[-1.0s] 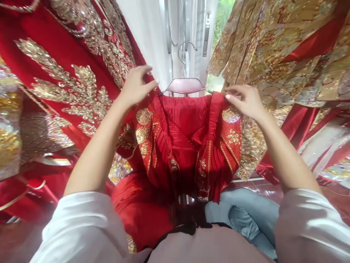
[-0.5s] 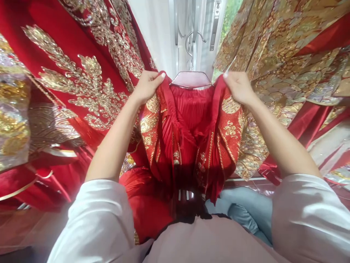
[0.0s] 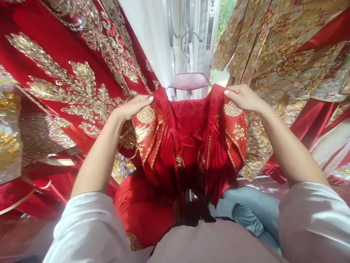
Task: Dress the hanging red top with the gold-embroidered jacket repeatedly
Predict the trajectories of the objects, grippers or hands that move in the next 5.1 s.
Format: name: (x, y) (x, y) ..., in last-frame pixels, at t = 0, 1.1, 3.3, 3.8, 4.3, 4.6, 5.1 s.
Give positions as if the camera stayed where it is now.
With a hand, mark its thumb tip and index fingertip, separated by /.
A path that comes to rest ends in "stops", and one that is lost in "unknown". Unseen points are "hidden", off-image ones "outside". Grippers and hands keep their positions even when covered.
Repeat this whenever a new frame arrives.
left hand: (155, 99)/(152, 109) (197, 83)/(195, 74) (157, 100)/(155, 108) (152, 95)/(146, 108) (155, 91)/(156, 95) (162, 92)/(161, 100) (162, 94)/(155, 104)
right hand: (222, 93)/(232, 101) (211, 104)/(224, 96) (255, 90)/(262, 99) (229, 98)/(227, 96) (227, 81)/(231, 94) (240, 88)/(247, 102) (235, 92)/(228, 90)

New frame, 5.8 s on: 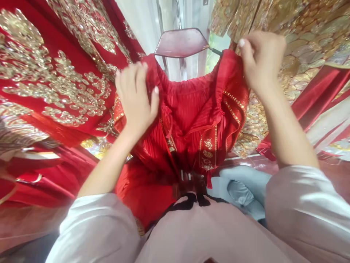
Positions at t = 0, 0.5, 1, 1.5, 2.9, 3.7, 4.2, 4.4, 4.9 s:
red pleated top with gold trim: (185, 121) (184, 115) (184, 112) (183, 111) (183, 116) stops
left hand: (155, 94)/(149, 75) (180, 153)/(181, 155) (187, 161)/(186, 166) (182, 158)/(182, 162) unknown
right hand: (239, 45)/(234, 62) (183, 139)/(182, 141) (183, 157)/(184, 159) (181, 149)/(184, 154) (184, 125)/(180, 127) (185, 118)/(181, 116) (186, 136)/(186, 143) (185, 140)/(184, 147) (194, 149)/(199, 160)

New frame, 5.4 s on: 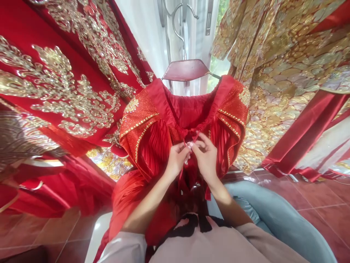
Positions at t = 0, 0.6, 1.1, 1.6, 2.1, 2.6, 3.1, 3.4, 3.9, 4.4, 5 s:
red pleated top with gold trim: (186, 131) (186, 135) (186, 141) (184, 141) (181, 146) (180, 146) (184, 145) (185, 144) (186, 143) (185, 145) (185, 141)
left hand: (191, 147)/(191, 152) (191, 143)/(186, 153) (168, 126)/(164, 133) (170, 123)/(168, 124) (166, 110)/(160, 111) (149, 108)/(152, 107) (194, 108)/(192, 113) (193, 114)/(191, 118) (175, 113)/(175, 114) (180, 104)/(176, 108) (161, 85)/(153, 92)
right hand: (191, 143)/(195, 135) (209, 139)/(211, 143) (211, 120)/(214, 123) (205, 126)/(209, 134) (196, 110)/(210, 119) (203, 124)/(205, 124) (195, 110)/(188, 104) (195, 111)/(187, 111) (209, 105)/(208, 106) (207, 95)/(207, 105) (239, 91)/(240, 84)

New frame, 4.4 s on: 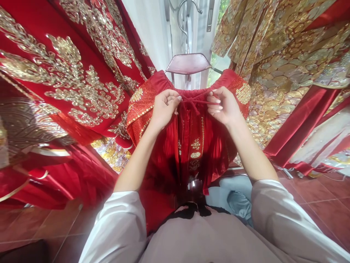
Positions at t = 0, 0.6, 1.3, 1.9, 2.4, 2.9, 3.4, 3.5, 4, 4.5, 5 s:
red gold-embroidered jacket: (154, 205) (154, 205) (154, 205) (154, 205) (135, 211) (97, 222) (45, 222) (69, 200) (61, 214) (101, 148) (121, 104)
left hand: (182, 96)/(179, 100) (164, 77)/(157, 84) (151, 83)/(139, 93) (142, 108)/(138, 100) (126, 207)/(126, 210) (98, 201)/(91, 191) (29, 233)/outside (89, 205)/outside (80, 160)/(76, 151) (121, 97)/(122, 92) (148, 78)/(149, 74)
right hand: (208, 88)/(208, 98) (238, 85)/(239, 78) (233, 75)/(245, 84) (231, 89)/(234, 73) (132, 179)/(122, 179) (127, 166)/(123, 168) (137, 141)/(129, 139) (115, 140)/(101, 141) (100, 136)/(49, 119) (145, 99)/(145, 99) (138, 60)/(128, 44)

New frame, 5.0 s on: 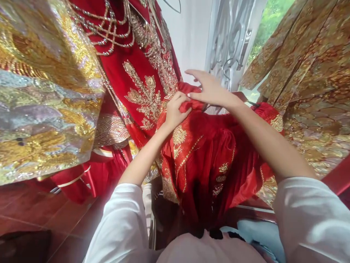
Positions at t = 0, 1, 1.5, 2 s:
red pleated top with gold trim: (221, 161) (221, 161) (235, 157) (236, 161)
red gold-embroidered jacket: (178, 128) (188, 157) (194, 147) (198, 150)
left hand: (189, 105)/(191, 102) (197, 108)/(197, 103) (203, 103)/(198, 103) (207, 96)/(207, 88)
right hand: (188, 94)/(183, 83) (192, 94)/(190, 93) (225, 112)/(224, 117) (224, 111)/(222, 115)

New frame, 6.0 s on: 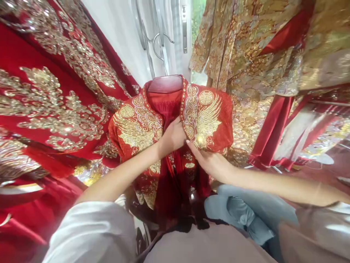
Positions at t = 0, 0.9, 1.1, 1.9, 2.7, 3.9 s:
red gold-embroidered jacket: (170, 128) (173, 133) (176, 134) (177, 125) (176, 128) (176, 129)
left hand: (183, 139)/(190, 140) (145, 93)/(145, 101) (141, 109)/(142, 111) (154, 166)/(154, 159) (183, 171)/(182, 167) (176, 193)/(174, 196)
right hand: (200, 160)/(184, 143) (194, 82)/(194, 89) (210, 99)/(203, 96) (200, 151)/(200, 139) (176, 156)/(178, 153) (195, 191)/(196, 185)

